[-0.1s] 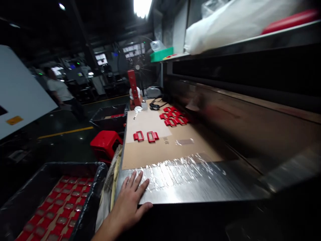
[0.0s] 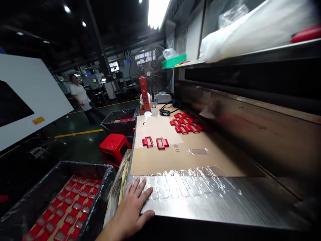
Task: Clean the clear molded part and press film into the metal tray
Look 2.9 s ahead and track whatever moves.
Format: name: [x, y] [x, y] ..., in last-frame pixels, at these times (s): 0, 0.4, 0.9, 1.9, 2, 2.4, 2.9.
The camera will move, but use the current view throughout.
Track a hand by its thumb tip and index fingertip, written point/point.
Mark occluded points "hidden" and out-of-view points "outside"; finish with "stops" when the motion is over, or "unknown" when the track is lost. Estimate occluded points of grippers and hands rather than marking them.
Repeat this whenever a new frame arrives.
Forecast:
slim white-handled craft knife: hidden hidden [231, 219] [222, 192] [221, 193] [214, 195] [187, 197]
left hand: [153, 214]/[154, 188] [182, 228]/[179, 211] outside/[226, 221] [210, 197]/[218, 196] [211, 196]/[217, 196] [201, 197]/[210, 196] [173, 197]/[187, 200]

